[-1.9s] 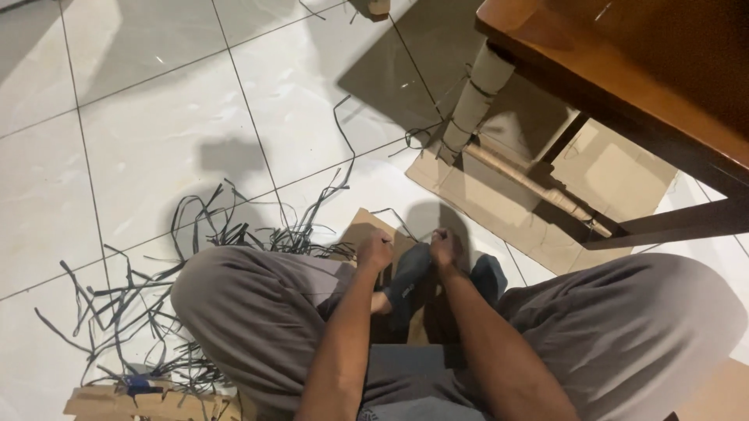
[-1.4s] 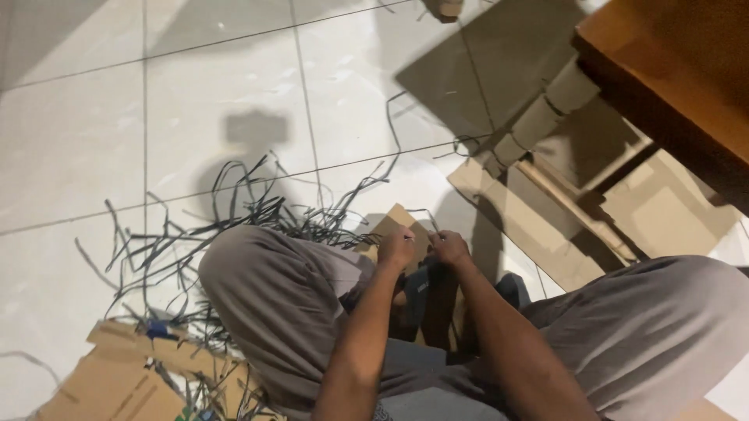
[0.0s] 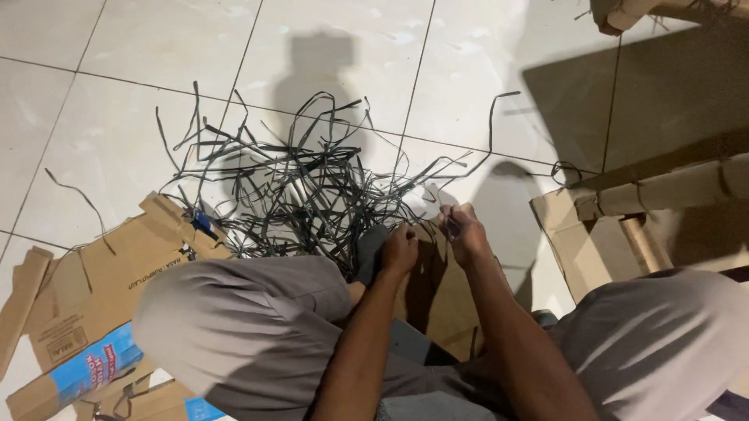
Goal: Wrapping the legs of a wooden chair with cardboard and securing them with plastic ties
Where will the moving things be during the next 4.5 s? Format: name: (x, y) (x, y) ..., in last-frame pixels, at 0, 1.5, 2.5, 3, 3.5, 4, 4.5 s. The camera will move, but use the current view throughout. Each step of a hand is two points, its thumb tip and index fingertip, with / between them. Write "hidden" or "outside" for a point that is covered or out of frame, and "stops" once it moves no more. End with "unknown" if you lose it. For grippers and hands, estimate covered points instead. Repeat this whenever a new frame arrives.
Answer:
black plastic tie: (438, 210) (518, 258) (636, 313) (654, 301) (663, 299) (672, 299) (669, 295)
left hand: (414, 240)/(414, 236) (521, 237)/(522, 234) (658, 286)/(681, 286) (667, 302)/(648, 296) (676, 298)/(642, 287) (695, 299)/(702, 285) (663, 290)/(672, 290)
right hand: (457, 209)/(454, 207) (517, 263)/(515, 263) (610, 320)/(608, 321) (661, 319)/(659, 310) (670, 305)/(667, 304) stops

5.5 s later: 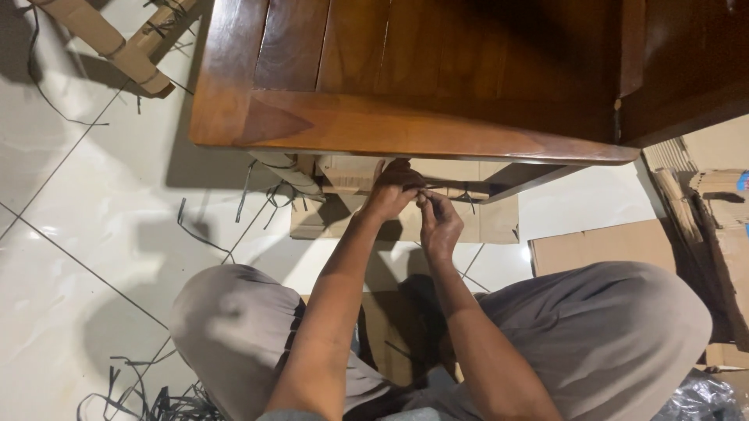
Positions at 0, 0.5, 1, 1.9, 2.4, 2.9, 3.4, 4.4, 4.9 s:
left hand: (424, 188)/(418, 181) (424, 192)/(419, 182) (422, 186)/(420, 181) (417, 182)/(414, 181) (417, 164)/(415, 172) (414, 159)/(412, 161) (414, 173)/(414, 174) (416, 179)/(415, 173) (418, 182)/(415, 173)
right hand: (422, 197)/(422, 195) (426, 192)/(430, 194) (428, 190)/(427, 192) (428, 191)/(430, 193) (424, 194)/(420, 202) (420, 198)/(418, 201) (425, 187)/(426, 187) (423, 183)/(425, 181) (425, 183)/(429, 181)

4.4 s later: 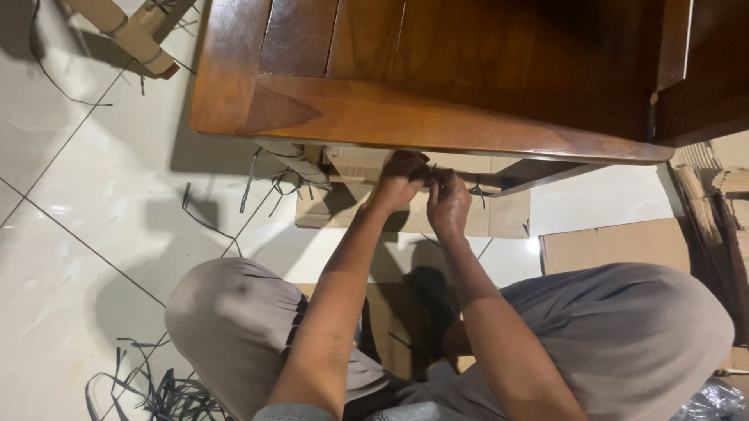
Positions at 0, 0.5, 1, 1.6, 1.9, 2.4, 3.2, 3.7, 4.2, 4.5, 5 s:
black plastic tie: (432, 174) (430, 173) (428, 173) (426, 177) (427, 177) (426, 179) (426, 188) (419, 195) stops
left hand: (424, 175)/(424, 169) (427, 178)/(424, 169) (430, 176)/(423, 169) (423, 176)/(422, 169) (425, 176)/(424, 171) (428, 176)/(424, 171) (423, 175)/(421, 171) (401, 178)/(409, 174) (363, 206)/(368, 185) (363, 221)/(359, 192) (332, 276)/(330, 261)
right hand: (432, 180)/(435, 178) (434, 180)/(438, 178) (432, 183)/(435, 178) (431, 182)/(430, 179) (433, 181)/(431, 182) (430, 183)/(431, 189) (423, 214)/(423, 219) (412, 244)/(414, 248) (383, 247)/(383, 253) (373, 257)/(384, 257) (349, 280)/(351, 283)

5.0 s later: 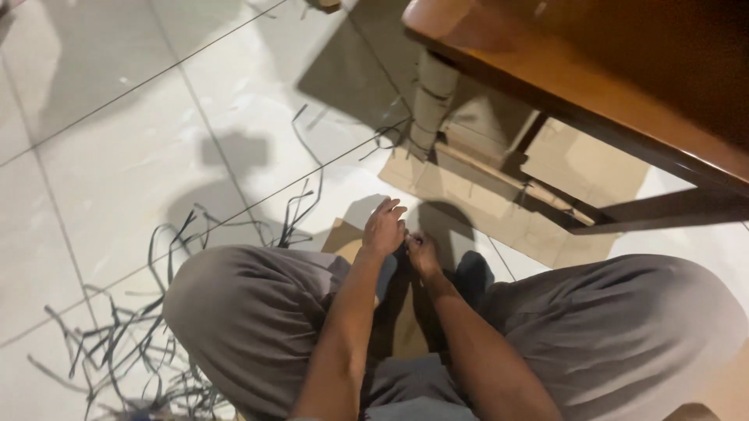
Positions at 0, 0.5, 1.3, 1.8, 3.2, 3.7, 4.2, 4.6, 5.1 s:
black plastic tie: hidden hidden hidden (288, 269) (332, 239) (376, 190) (366, 196) (364, 199) (402, 185)
left hand: (402, 223)/(406, 210) (368, 242)/(364, 238) (302, 275)/(298, 269) (274, 282)/(275, 277) (320, 272)/(310, 255) (324, 270)/(310, 253) (351, 239)/(351, 226) (379, 206)/(377, 209) (407, 197)/(403, 204)
right hand: (410, 238)/(409, 241) (378, 238)/(381, 239) (335, 261)/(339, 258) (323, 275)/(328, 270) (350, 230)/(354, 222) (385, 189)/(390, 197) (377, 201)/(376, 198) (382, 218)/(379, 220) (414, 208)/(415, 222)

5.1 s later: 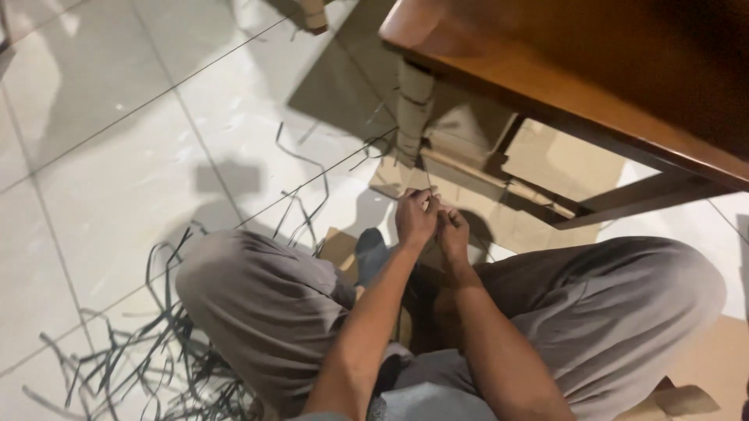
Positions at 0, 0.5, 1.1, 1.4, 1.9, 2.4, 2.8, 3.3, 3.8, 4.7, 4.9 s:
black plastic tie: (429, 187) (447, 190) (462, 201) (462, 174) (462, 182) (459, 168) (459, 163) (463, 156) (470, 157) stops
left hand: (437, 197)/(433, 205) (453, 157)/(463, 142) (457, 164)/(462, 145) (464, 164)/(467, 146) (464, 155)/(468, 142) (469, 145)/(468, 147) (471, 156)/(469, 152) (470, 154)/(471, 152) (472, 153)/(476, 154) (468, 147)/(474, 150) (465, 154)/(472, 149)
right hand: (439, 210)/(442, 223) (448, 211)/(446, 221) (464, 222)/(462, 231) (470, 186)/(465, 186) (468, 173)/(471, 179) (465, 176)/(465, 178) (462, 169)/(458, 175) (461, 171)/(464, 160) (474, 162)/(476, 163) (474, 161)/(470, 163) (476, 157)/(472, 156)

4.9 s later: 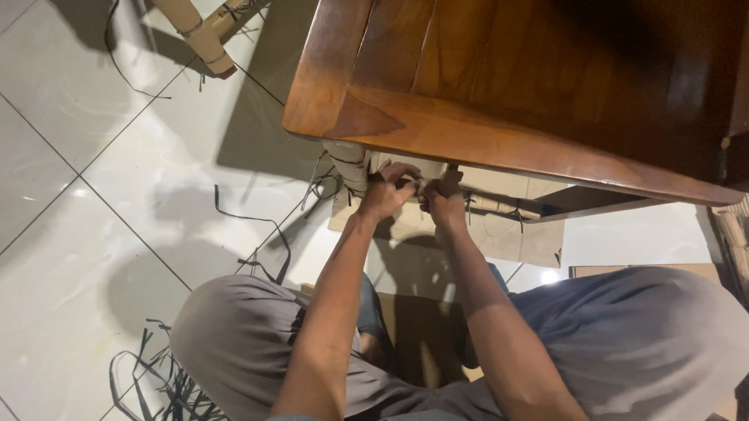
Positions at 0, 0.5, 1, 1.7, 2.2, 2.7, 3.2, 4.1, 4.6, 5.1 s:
black plastic tie: (419, 185) (410, 189) (410, 194) (408, 194) (404, 190) (412, 182) stops
left hand: (414, 186)/(420, 179) (405, 172)/(409, 175) (406, 162)/(405, 167) (403, 159)/(407, 166) (397, 163)/(399, 169) (411, 173)/(412, 178) (406, 180)/(407, 177) stops
right hand: (427, 187)/(422, 188) (414, 197)/(414, 196) (417, 211)/(410, 212) (416, 214)/(412, 207) (416, 207)/(414, 199) (412, 188)/(411, 182) (411, 180)/(413, 182) (407, 186)/(412, 183) (409, 188)/(409, 183) (413, 183)/(412, 179)

